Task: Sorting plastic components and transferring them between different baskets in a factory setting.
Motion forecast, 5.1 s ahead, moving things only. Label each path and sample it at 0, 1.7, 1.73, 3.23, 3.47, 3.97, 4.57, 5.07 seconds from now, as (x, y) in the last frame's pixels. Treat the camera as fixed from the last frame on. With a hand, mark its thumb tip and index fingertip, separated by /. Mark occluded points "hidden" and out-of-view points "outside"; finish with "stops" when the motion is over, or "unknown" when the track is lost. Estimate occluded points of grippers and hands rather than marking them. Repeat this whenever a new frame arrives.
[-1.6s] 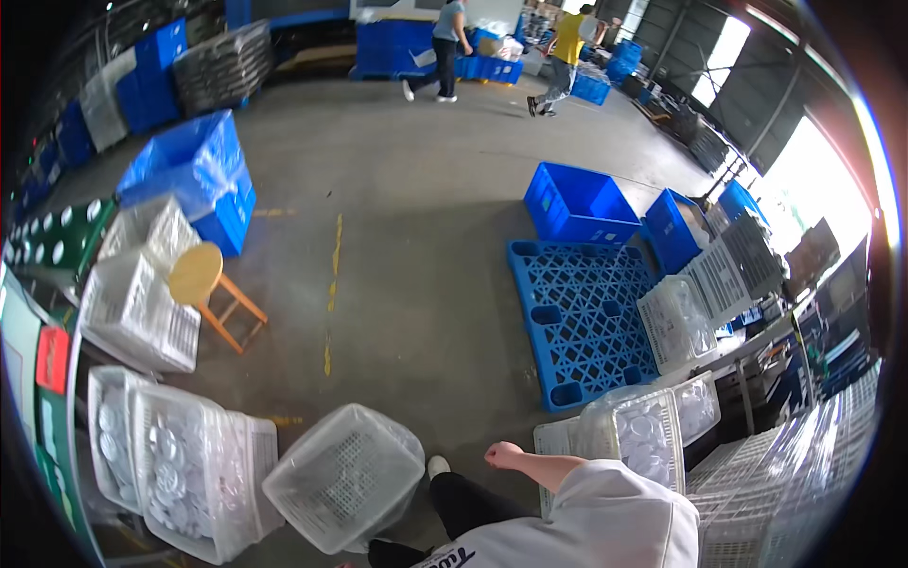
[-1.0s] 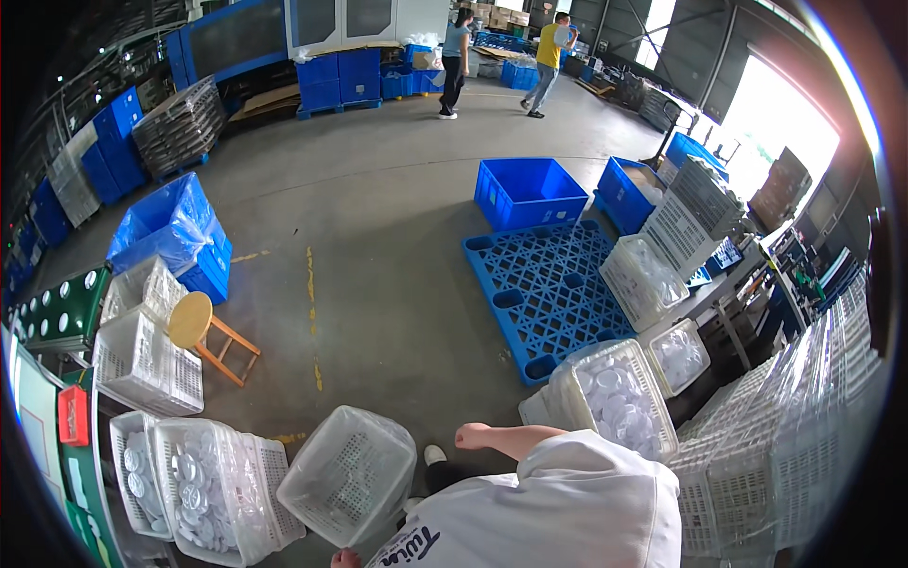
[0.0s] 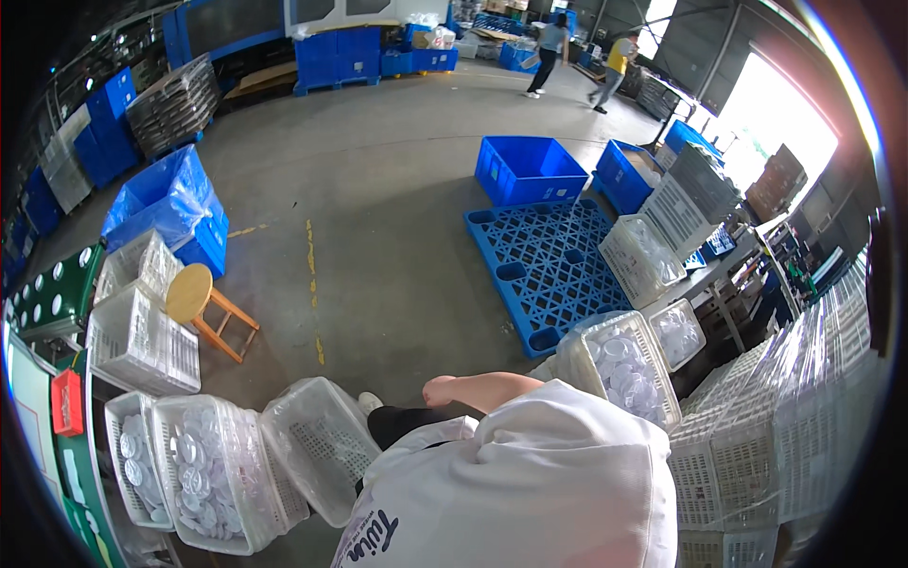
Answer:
white plastic-lined basket: (322, 444) (309, 464) stops
wooden stool: (204, 308) (204, 308) (204, 308) (212, 339) (215, 335) (248, 353) stops
handful of white plastic discs: hidden hidden hidden hidden hidden hidden (160, 387) (239, 415)
left hand: (336, 496)/(335, 503) (376, 509)/(377, 507) (373, 505)/(375, 502) (257, 316)/(262, 314) (246, 298)/(248, 295) (238, 353)/(239, 352) (219, 426)/(227, 447) (305, 440)/(313, 437)
right hand: (431, 405)/(433, 403) (349, 345)/(352, 347) (341, 341)/(344, 343) (142, 378)/(140, 390) (161, 398)/(160, 412) (181, 392)/(181, 397) (168, 355)/(170, 358) (167, 352)/(169, 355)

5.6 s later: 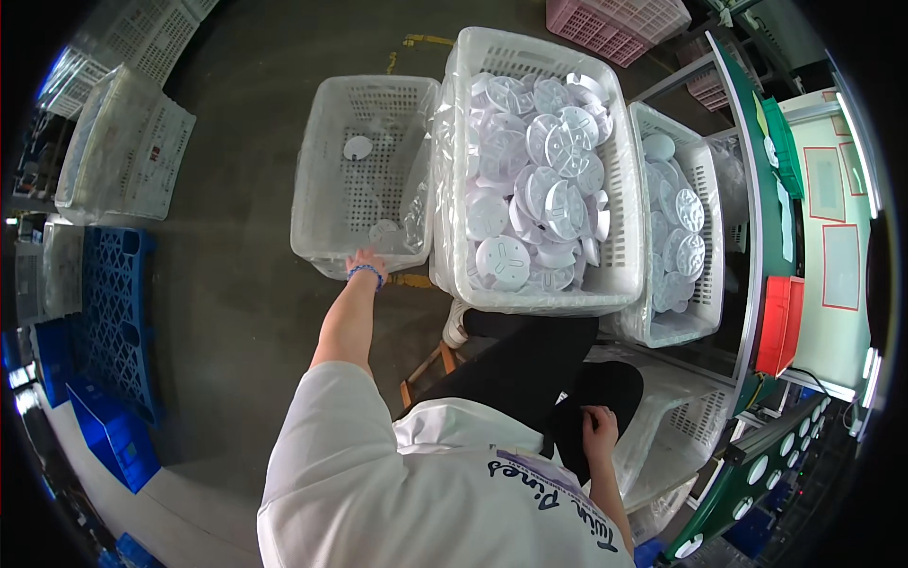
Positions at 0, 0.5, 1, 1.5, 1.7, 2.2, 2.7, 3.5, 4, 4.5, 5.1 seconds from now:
white plastic-lined basket: (365, 173) (354, 218) (406, 303) stops
handful of white plastic discs: hidden hidden hidden (529, 197) (538, 201) (356, 235) hidden hidden hidden hidden hidden
handful of white plastic discs: hidden hidden hidden hidden hidden hidden (517, 195) (397, 178) hidden hidden hidden
left hand: (380, 278)/(381, 265) (347, 345)/(350, 328) (520, 207)/(510, 171) (531, 213)/(503, 166) (540, 217)/(513, 173) (341, 238)/(340, 238) (522, 205)/(487, 186) (394, 175)/(368, 152) (491, 228)/(498, 201) (480, 266)/(486, 240) (467, 237)/(490, 230)
right hand: (589, 414)/(586, 410) (580, 410)/(579, 405) (587, 397)/(587, 393) (605, 407)/(604, 403) (601, 404)/(601, 400) (604, 394)/(602, 389) stops

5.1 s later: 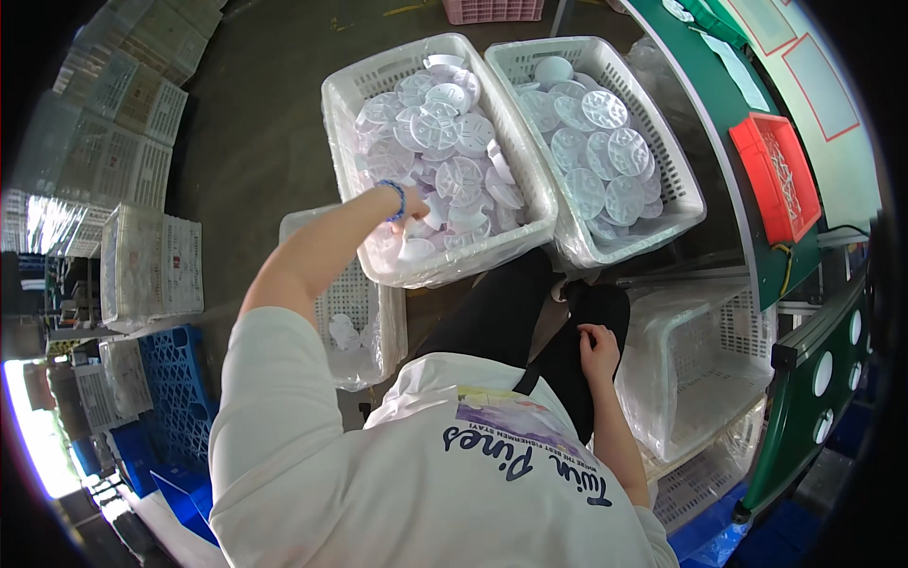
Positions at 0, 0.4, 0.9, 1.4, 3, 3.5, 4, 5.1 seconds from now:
handful of white plastic discs: (423, 214) (285, 233) hidden hidden hidden hidden hidden hidden
left hand: (392, 232)/(417, 218) (276, 240)/(273, 209) (415, 139)/(389, 112) (406, 141)/(379, 123) (281, 255)/(281, 234) (413, 159)/(409, 123) (380, 139)/(388, 132) (394, 201)/(404, 178)

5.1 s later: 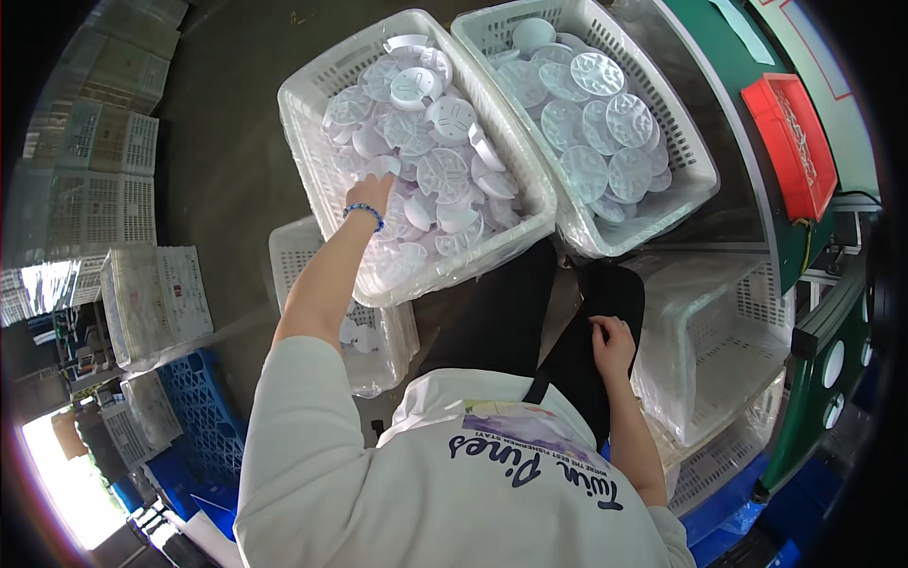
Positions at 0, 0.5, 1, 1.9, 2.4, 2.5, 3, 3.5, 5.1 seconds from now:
handful of white plastic discs: (383, 172) (257, 237) hidden hidden hidden hidden hidden hidden hidden
handful of white plastic discs: hidden hidden hidden (410, 159) (349, 174) (287, 223) hidden hidden hidden
left hand: (379, 204)/(387, 178) (249, 251)/(239, 227) (432, 204)/(412, 184) (429, 170)/(408, 161) (343, 153)/(338, 161) (281, 202)/(279, 209) (401, 198)/(400, 173) (475, 170)/(487, 157) (302, 223)/(292, 210)

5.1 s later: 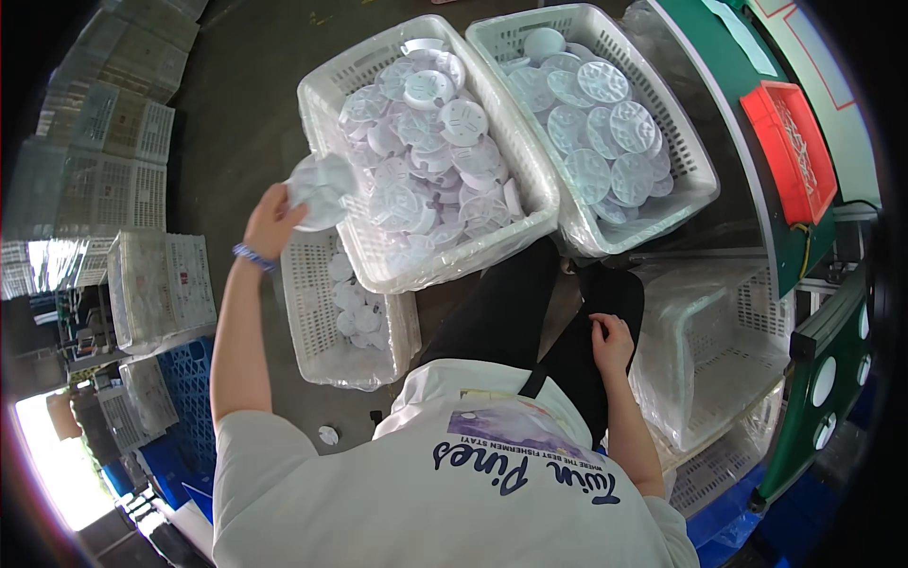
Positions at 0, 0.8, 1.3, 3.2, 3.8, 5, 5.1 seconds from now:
handful of white plastic discs: hidden hidden hidden (442, 234) (362, 221) hidden hidden
left hand: (309, 214)/(300, 202) (417, 204)/(417, 191) (389, 215)/(399, 196) (447, 262)/(427, 228) (361, 246)/(354, 219) (468, 229)/(468, 219) (486, 233)/(484, 221)
right hand: (598, 322)/(595, 319) (595, 322)/(593, 319) (595, 320)/(592, 317) (597, 322)/(595, 316) (597, 318)/(594, 312) (611, 342)/(611, 334) (612, 341)/(611, 335)

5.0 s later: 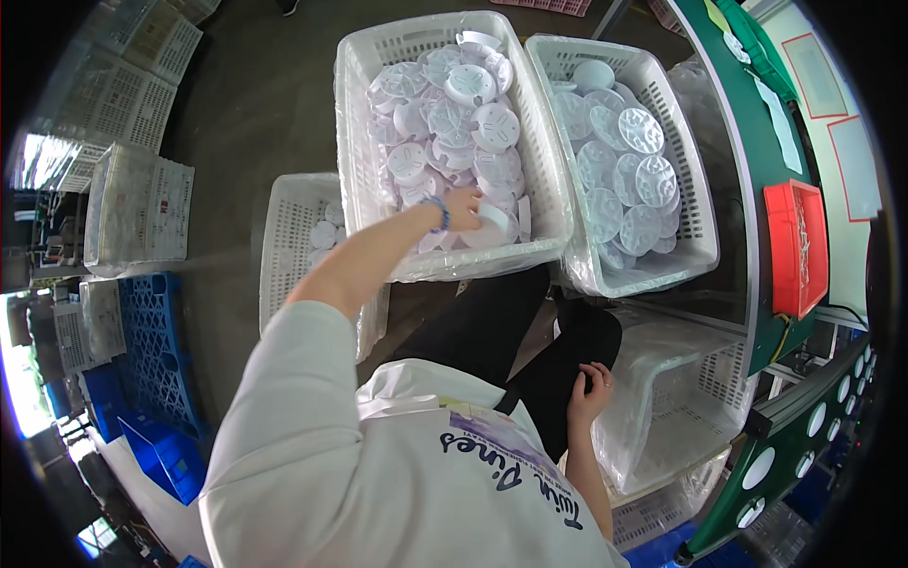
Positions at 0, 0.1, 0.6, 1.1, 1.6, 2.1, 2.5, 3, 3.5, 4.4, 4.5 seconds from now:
handful of white plastic discs: (492, 220) (499, 225) (300, 212) hidden hidden hidden hidden hidden hidden hidden hidden
handful of white plastic discs: hidden hidden hidden hidden hidden hidden hidden (519, 230) (504, 215) hidden hidden
left hand: (476, 227)/(478, 217) (491, 236)/(492, 224) (298, 206)/(292, 206) (483, 221)/(499, 200) (509, 209)/(519, 205) (482, 196)/(495, 198) (504, 176)/(509, 170) (520, 242)/(518, 221) (498, 223)/(491, 208) (486, 199)/(447, 200) (479, 195)/(440, 193)
right hand: (583, 376)/(584, 369) (584, 376)/(584, 370) (588, 374)/(587, 369) (587, 374)/(587, 369) (585, 375)/(585, 372) (583, 376)/(583, 373) (583, 376)/(583, 372) (584, 376)/(584, 373) (583, 372)/(586, 365) (578, 249)/(591, 246) (572, 245)/(586, 241)

